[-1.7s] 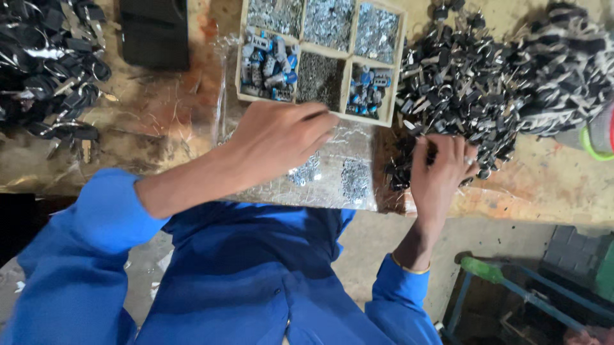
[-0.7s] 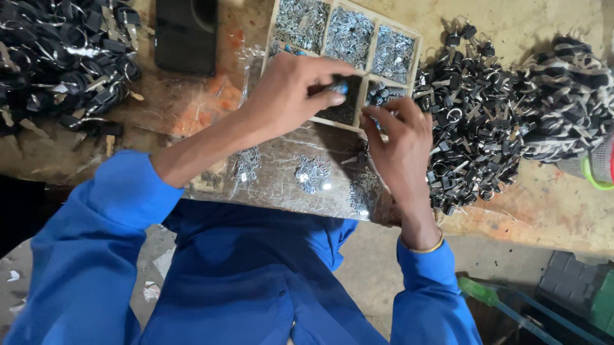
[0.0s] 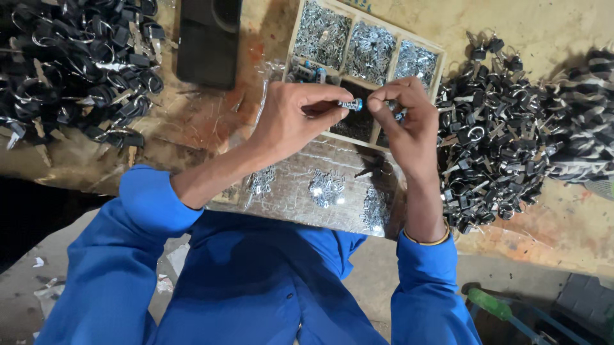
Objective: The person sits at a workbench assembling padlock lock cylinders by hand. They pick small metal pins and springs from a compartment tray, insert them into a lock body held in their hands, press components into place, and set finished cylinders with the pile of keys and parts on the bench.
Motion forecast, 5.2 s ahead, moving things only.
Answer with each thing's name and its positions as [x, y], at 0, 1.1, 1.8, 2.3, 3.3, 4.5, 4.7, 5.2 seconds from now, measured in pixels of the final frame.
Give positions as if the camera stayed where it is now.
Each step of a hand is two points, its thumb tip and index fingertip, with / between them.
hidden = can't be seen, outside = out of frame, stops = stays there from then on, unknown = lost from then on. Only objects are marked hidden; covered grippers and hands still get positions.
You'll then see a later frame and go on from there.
silver lock cylinder with blue cap: [352, 104] [354, 108] [348, 113] [354, 109] [346, 114] [353, 118] stops
left hand: [342, 112]/[349, 95] [347, 121]/[347, 105] [347, 121]/[345, 107] [346, 121]/[346, 105] [345, 122]/[345, 104] [344, 123]/[349, 108] [343, 124]/[347, 109] [343, 126]/[347, 114]
right hand: [369, 103]/[374, 98] [368, 107]/[373, 99] [355, 115]/[351, 106] [369, 112]/[371, 96] [357, 115]/[358, 107] [364, 111]/[367, 107] stops

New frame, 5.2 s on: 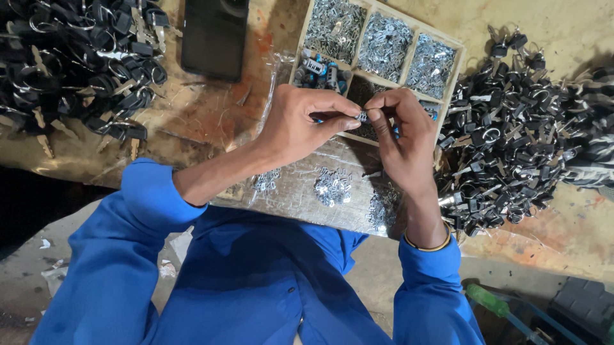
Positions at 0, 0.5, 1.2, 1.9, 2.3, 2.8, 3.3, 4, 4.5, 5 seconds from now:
left hand: [353, 122]/[357, 111] [354, 121]/[356, 107] [352, 122]/[353, 108] [351, 122]/[353, 112] [352, 119]/[355, 108] [351, 118]/[353, 107] [351, 119]/[352, 106] [350, 121]/[352, 111] [350, 120]/[352, 109] [350, 114]/[346, 104]
right hand: [371, 110]/[375, 106] [367, 117]/[368, 108] [373, 124]/[367, 114] [372, 118]/[370, 107] [383, 108]/[378, 92] [366, 119]/[368, 109] [377, 109]/[375, 103] [370, 117]/[369, 102] [375, 123]/[377, 113] [370, 179]/[376, 172]

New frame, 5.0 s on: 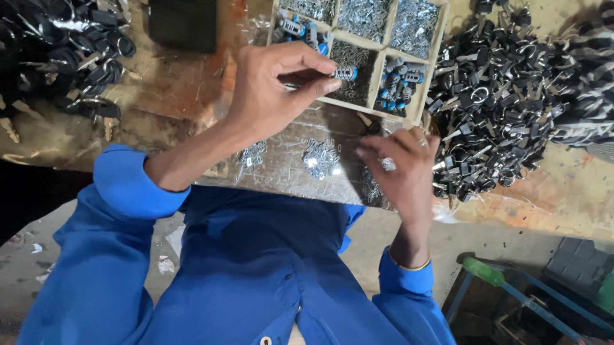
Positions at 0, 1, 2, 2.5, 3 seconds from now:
silver lock cylinder with blue cap: [344, 73] [299, 197] [302, 194] [303, 194] [320, 227]
left hand: [334, 80]/[329, 69] [291, 206]/[291, 193] [294, 205]/[292, 192] [297, 205]/[295, 191] [310, 231]/[313, 220]
right hand: [360, 151]/[366, 143] [325, 204]/[331, 201] [323, 203]/[326, 201] [313, 200]/[324, 195] [326, 236]/[329, 220]

